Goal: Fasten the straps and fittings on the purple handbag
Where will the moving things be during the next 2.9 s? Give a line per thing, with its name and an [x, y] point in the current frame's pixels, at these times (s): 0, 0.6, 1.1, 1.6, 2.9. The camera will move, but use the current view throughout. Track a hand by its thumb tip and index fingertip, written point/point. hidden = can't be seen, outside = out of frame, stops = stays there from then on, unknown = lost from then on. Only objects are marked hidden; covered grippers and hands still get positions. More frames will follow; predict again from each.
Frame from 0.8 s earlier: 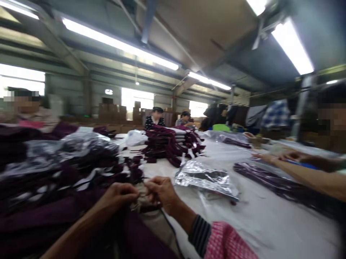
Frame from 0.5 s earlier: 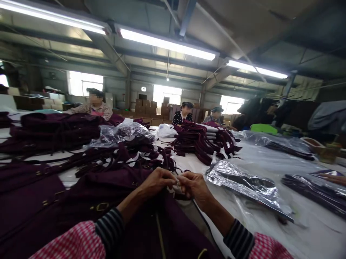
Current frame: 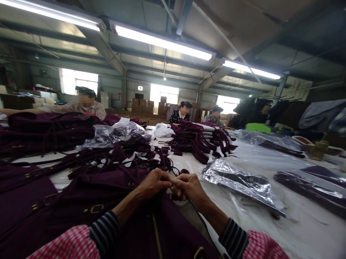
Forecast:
purple handbag with brass buckles: [132, 219] [133, 217] [133, 214] [133, 215] [124, 214]
left hand: [172, 184]/[173, 188] [171, 185]/[172, 189] [172, 185]/[172, 188] [171, 185]/[170, 189] [171, 226]/[168, 229]
right hand: [172, 179]/[173, 186] [173, 181]/[175, 185] [174, 181]/[176, 186] [171, 182]/[175, 187] [190, 183]/[188, 174]

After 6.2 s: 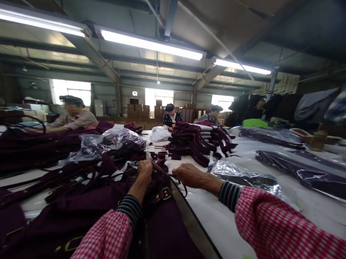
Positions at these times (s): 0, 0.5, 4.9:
purple handbag with brass buckles: [122, 219] [137, 224] hidden
right hand: [179, 177]/[176, 180] [200, 209]/[198, 213] unknown

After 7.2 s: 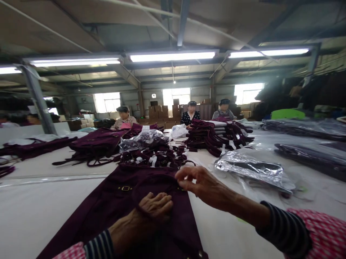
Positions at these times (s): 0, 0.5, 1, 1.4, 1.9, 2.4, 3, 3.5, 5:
purple handbag with brass buckles: [135, 216] [142, 203] [145, 207] [138, 204] [127, 222] [133, 195] [141, 190] [144, 191] [137, 202]
left hand: [162, 218]/[174, 208] [130, 210]/[137, 202] [148, 159]/[143, 169] [186, 168]/[179, 170] [182, 155]/[180, 156] [175, 145]/[175, 152] [173, 147]/[172, 155] unknown
right hand: [181, 186]/[176, 185] [183, 232]/[186, 232] [193, 204]/[191, 193] [188, 214]/[189, 209] unknown

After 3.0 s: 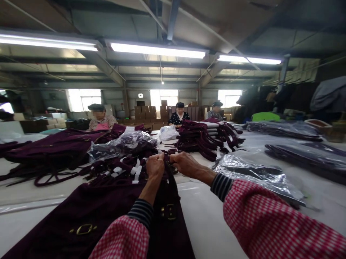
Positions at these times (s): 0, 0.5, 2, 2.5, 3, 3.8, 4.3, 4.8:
purple handbag with brass buckles: [114, 223] [119, 224] [102, 256] [107, 257] outside outside outside outside
right hand: [176, 166]/[173, 167] [178, 174]/[176, 174] [202, 244]/[207, 251] unknown

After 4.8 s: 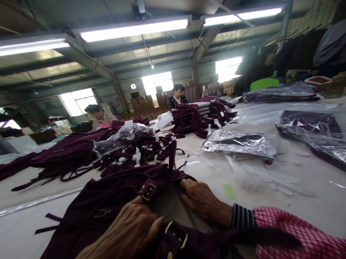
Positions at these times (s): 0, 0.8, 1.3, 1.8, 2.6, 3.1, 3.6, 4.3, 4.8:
purple handbag with brass buckles: [132, 219] [138, 212] [138, 212] [136, 216] [137, 208] [144, 203] [145, 203] [140, 204] [135, 204]
small light green tag: [229, 191] [229, 191] [229, 191] [229, 191] [229, 191] [229, 191] [230, 192] [176, 190] hidden
right hand: [184, 196]/[182, 192] [171, 181]/[168, 181] [172, 184]/[169, 181] [177, 182]/[175, 181] [187, 201]/[186, 204] [235, 191]/[228, 187] [233, 198]/[229, 190] [178, 191]/[176, 186] [176, 193]/[172, 193]

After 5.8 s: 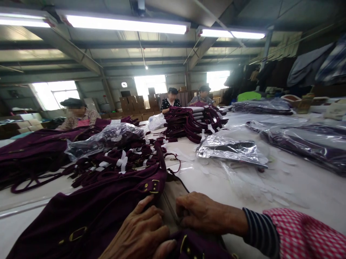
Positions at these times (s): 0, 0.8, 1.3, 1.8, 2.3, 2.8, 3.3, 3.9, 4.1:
purple handbag with brass buckles: [119, 227] [128, 206] [147, 195] [152, 214] [152, 213] [141, 216] [134, 221] [139, 210] [136, 211]
left hand: [171, 243]/[163, 247] [149, 190]/[163, 180] [150, 184]/[157, 184] [156, 184]/[157, 184] [155, 183]/[157, 184] [156, 185]/[157, 188] stops
right hand: [185, 228]/[182, 222] [159, 189]/[161, 186] [159, 193]/[160, 189] [269, 193]/[275, 200] [301, 244]/[316, 251] [244, 226]/[258, 234] [211, 190]/[210, 185] [221, 199]/[220, 202] [223, 212]/[223, 219]

